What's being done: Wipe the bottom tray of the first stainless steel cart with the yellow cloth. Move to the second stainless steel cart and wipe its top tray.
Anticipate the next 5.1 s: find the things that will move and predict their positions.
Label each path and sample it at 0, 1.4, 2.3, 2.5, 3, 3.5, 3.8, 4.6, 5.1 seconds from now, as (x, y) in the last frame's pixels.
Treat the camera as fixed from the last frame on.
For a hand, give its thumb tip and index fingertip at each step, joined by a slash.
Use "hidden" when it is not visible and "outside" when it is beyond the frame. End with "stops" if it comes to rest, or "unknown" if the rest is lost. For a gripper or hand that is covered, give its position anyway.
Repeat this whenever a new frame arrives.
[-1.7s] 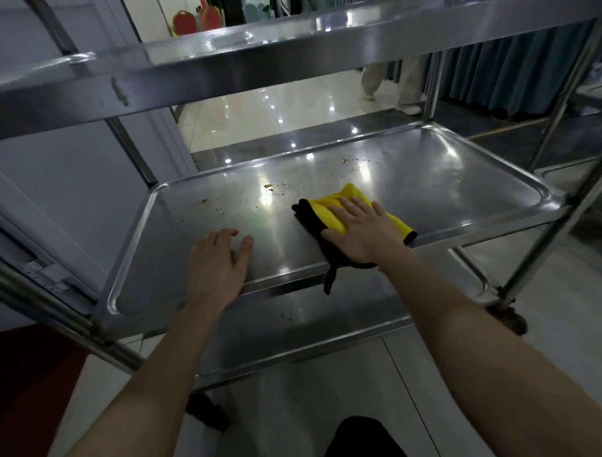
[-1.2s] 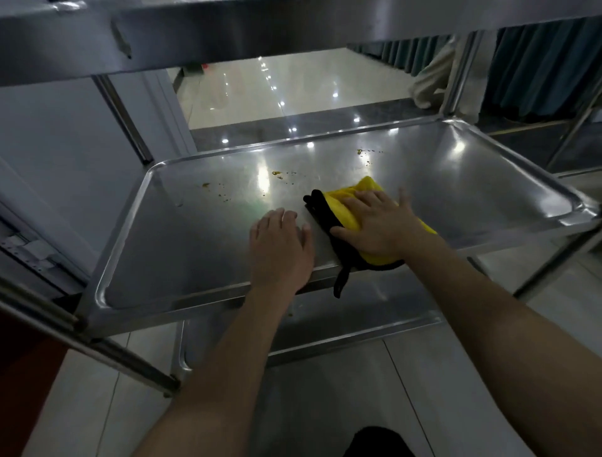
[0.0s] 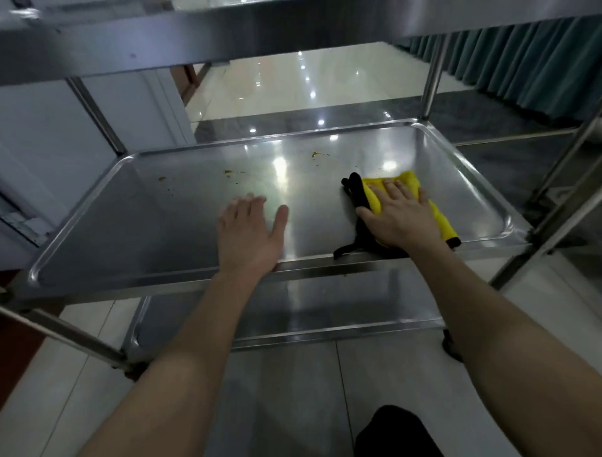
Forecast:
yellow cloth with black trim: (395, 213) (402, 224) (452, 195) (438, 237) (488, 275) hidden hidden outside outside
left hand: (280, 208)/(263, 203) (342, 197)/(323, 189) (350, 196)/(327, 189) (348, 194)/(329, 189) (361, 229)/(360, 214) unknown
right hand: (359, 208)/(372, 182) (369, 228)/(360, 199) (432, 193)/(435, 172) (410, 227)/(411, 215) (446, 245)/(457, 252) unknown

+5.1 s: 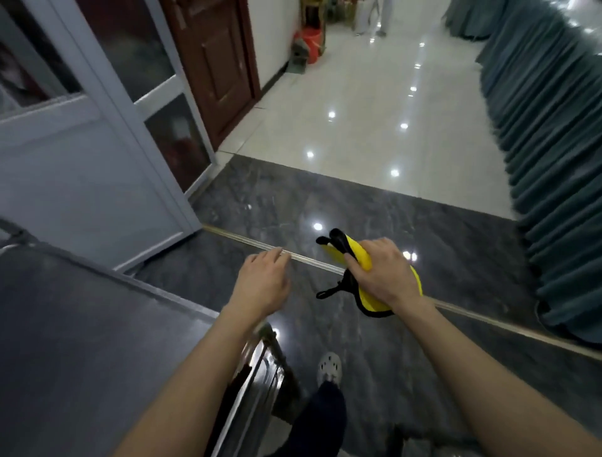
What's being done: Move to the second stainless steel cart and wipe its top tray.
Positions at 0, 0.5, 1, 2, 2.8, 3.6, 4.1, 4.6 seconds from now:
yellow cloth with black trim: (369, 273) (305, 166) (195, 177) (204, 249) (233, 354) (218, 429) (238, 378) (234, 391)
left hand: (287, 278)/(289, 259) (259, 194)/(254, 184) (185, 230)/(170, 233) (246, 273)/(237, 291) (268, 352)/(282, 366) (259, 374)/(263, 360) (259, 375)/(268, 362) (259, 376)/(267, 364)
right hand: (349, 256)/(360, 259) (288, 161)/(293, 162) (181, 179)/(185, 180) (204, 260)/(202, 268) (238, 357)/(226, 376) (243, 433)/outside (258, 379)/(241, 409) (257, 387)/(238, 423)

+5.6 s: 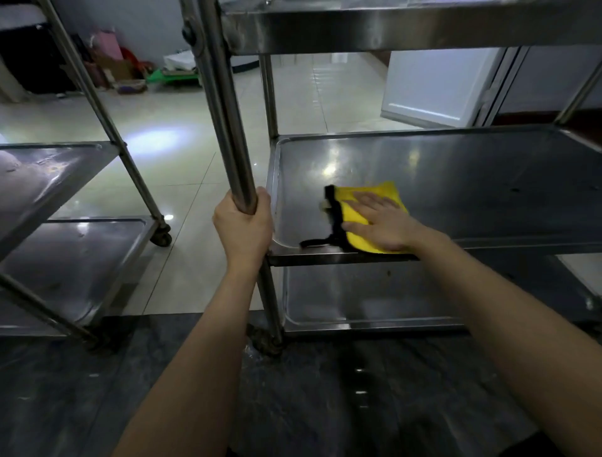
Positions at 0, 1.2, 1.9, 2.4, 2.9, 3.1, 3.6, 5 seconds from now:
yellow cloth with black trim: (367, 219) (363, 187) (347, 187) (323, 161) (366, 204) (446, 202) (455, 205) (488, 190)
left hand: (260, 188)/(254, 213) (325, 198)/(304, 190) (319, 188)/(292, 187) (325, 195)/(302, 179) (319, 192)/(299, 182) (322, 193)/(300, 185) (430, 190)/(402, 179) (498, 191)/(470, 172)
right hand: (345, 222)/(346, 197) (340, 186)/(341, 166) (331, 190)/(329, 170) (303, 164)/(305, 148) (355, 208)/(345, 188) (437, 203)/(429, 184) (439, 205)/(433, 186) (472, 193)/(465, 176)

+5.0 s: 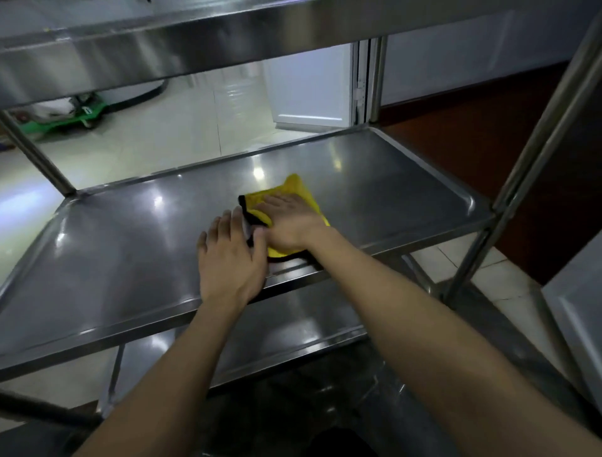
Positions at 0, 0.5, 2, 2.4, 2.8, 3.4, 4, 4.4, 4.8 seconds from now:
yellow cloth with black trim: (282, 217) (309, 199) (259, 224) (242, 250) (318, 229) (397, 210) (381, 179) (392, 210) (340, 168)
left hand: (257, 229)/(237, 209) (255, 228)/(233, 208) (168, 247)/(154, 233) (166, 243)/(153, 231) (180, 237)/(167, 226) (345, 207)/(327, 198) (339, 207)/(316, 191) (302, 212)/(284, 195) (292, 212)/(274, 198)
right hand: (257, 227)/(261, 205) (284, 207)/(291, 203) (249, 230)/(239, 215) (232, 260)/(221, 241) (299, 235)/(294, 215) (383, 207)/(382, 191) (372, 185)/(362, 171) (378, 216)/(365, 200) (325, 172)/(321, 158)

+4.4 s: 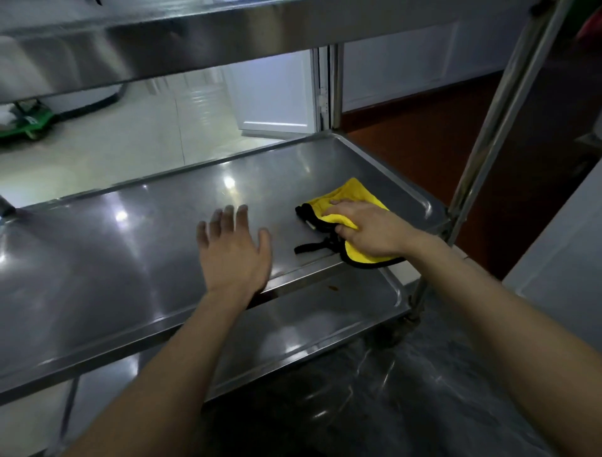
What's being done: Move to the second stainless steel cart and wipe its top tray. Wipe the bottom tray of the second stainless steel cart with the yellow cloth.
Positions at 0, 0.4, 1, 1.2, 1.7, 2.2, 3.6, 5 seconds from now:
yellow cloth with black trim: (352, 221) (301, 179) (386, 219) (395, 202) (304, 205) (304, 299) outside (155, 381)
left hand: (259, 230)/(239, 212) (248, 230)/(229, 215) (248, 227)/(228, 217) (259, 228)/(238, 215) (253, 225)/(234, 213) (231, 256)/(232, 241) outside (111, 452)/(76, 400)
right hand: (338, 229)/(325, 212) (285, 184)/(280, 169) (374, 216)/(368, 201) (378, 199)/(376, 184) (288, 205)/(286, 187) (293, 309)/(285, 283) (170, 440)/(168, 439) (149, 396)/(146, 372)

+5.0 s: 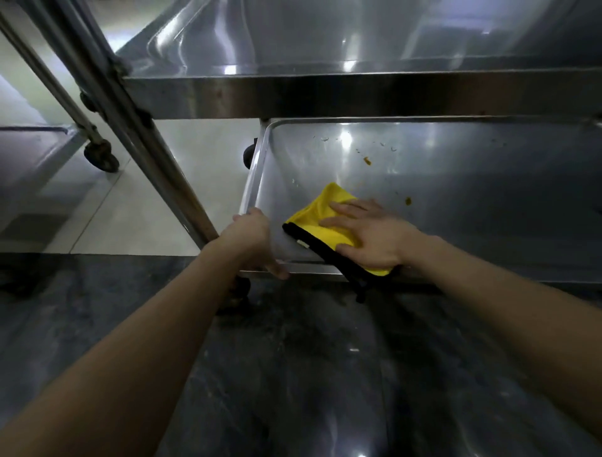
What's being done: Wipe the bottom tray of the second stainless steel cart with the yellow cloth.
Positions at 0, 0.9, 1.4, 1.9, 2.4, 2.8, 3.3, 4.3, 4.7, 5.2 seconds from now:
yellow cloth with black trim: (339, 233) (310, 165) (329, 215) (325, 198) (394, 241) (397, 226) (431, 236) (473, 226) (458, 222) (546, 232)
left hand: (285, 281)/(250, 217) (288, 279)/(246, 210) (289, 282)/(246, 211) (284, 279)/(243, 196) (339, 278)/(313, 179) (342, 270)/(305, 183) (343, 273)/(328, 175) (424, 213)/(409, 192) (411, 219)/(381, 193) (483, 206)/(465, 181)
right hand: (335, 244)/(325, 220) (276, 171)/(277, 153) (298, 229)/(289, 204) (292, 212)/(289, 189) (371, 264)/(353, 233) (376, 238)/(362, 213) (413, 256)/(393, 230) (442, 239)/(429, 211) (433, 224)/(432, 198) (507, 226)/(512, 200)

